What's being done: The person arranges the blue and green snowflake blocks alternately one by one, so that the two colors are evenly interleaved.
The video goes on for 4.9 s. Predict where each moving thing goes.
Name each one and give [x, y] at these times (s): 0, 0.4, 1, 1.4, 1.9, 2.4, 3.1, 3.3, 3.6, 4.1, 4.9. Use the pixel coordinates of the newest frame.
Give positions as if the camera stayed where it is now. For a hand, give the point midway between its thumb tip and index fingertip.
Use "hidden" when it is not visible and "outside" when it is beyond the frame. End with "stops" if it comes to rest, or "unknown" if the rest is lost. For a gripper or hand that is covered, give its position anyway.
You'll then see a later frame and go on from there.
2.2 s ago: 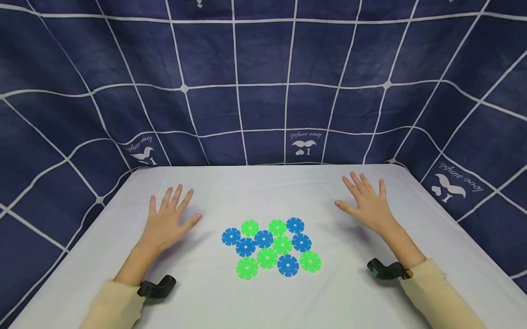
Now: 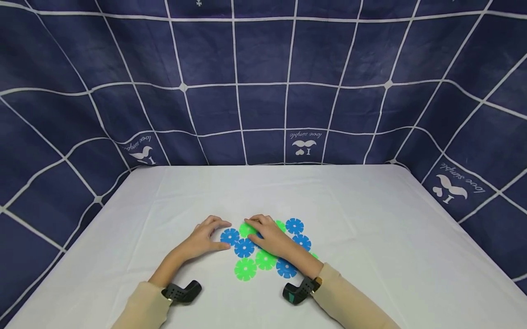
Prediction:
blue snowflake block: [230, 237] [229, 235] [224, 226] [213, 218] stops
left hand: [227, 238] [226, 238] [220, 228] [209, 218] [205, 220] stops

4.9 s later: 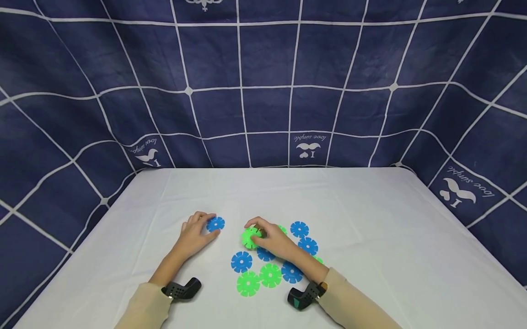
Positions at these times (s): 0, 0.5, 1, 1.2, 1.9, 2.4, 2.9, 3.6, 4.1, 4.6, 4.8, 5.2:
green snowflake block: [251, 238] [249, 233] [241, 222] [240, 220] [237, 224] stops
right hand: [243, 235] [242, 233] [236, 223] [235, 220] [232, 224] [231, 229] [229, 227] [229, 226] [229, 227] [230, 222] [227, 225] [224, 248]

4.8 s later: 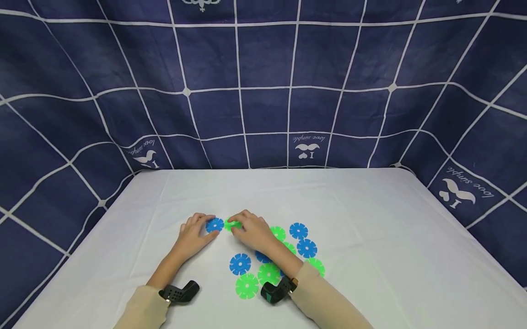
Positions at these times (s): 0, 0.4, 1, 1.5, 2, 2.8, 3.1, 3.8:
blue snowflake block: [240, 264] [240, 264] [239, 264] [238, 263] [236, 257] [240, 239] [245, 231] [254, 219]
right hand: [225, 227] [222, 250] [228, 263] [227, 270] [224, 265] [234, 237] [241, 230] [251, 223]

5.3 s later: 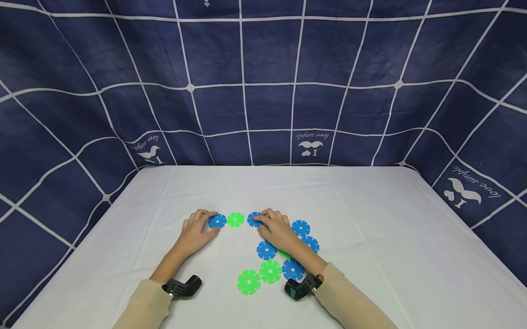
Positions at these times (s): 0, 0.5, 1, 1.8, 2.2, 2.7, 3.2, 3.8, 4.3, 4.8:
right hand: [251, 225] [251, 225] [250, 226] [261, 227] [277, 232] stops

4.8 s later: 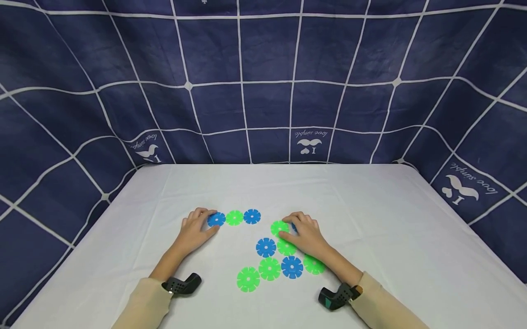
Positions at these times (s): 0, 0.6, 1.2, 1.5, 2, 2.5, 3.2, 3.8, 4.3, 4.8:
green snowflake block: [281, 228] [281, 229] [280, 228] [279, 227] [278, 227] [278, 222] [273, 215] stops
right hand: [278, 230] [279, 231] [279, 228] [277, 227] [277, 226] [277, 221] [269, 217] [269, 224] stops

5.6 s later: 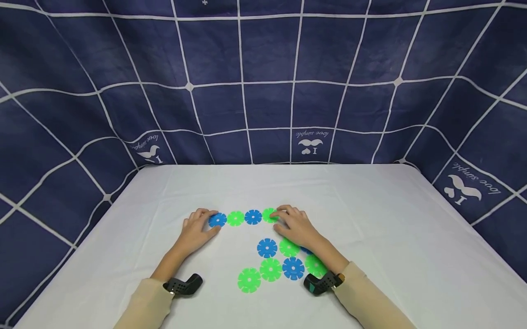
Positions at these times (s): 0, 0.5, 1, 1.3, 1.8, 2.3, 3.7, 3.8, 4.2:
blue snowflake block: [267, 248] [267, 248] [267, 248] [267, 248] [268, 245] [269, 242] [287, 213] stops
right hand: [268, 224] [265, 242] [265, 249] [264, 250] [266, 247] [267, 243] [287, 213] [288, 212] [287, 217]

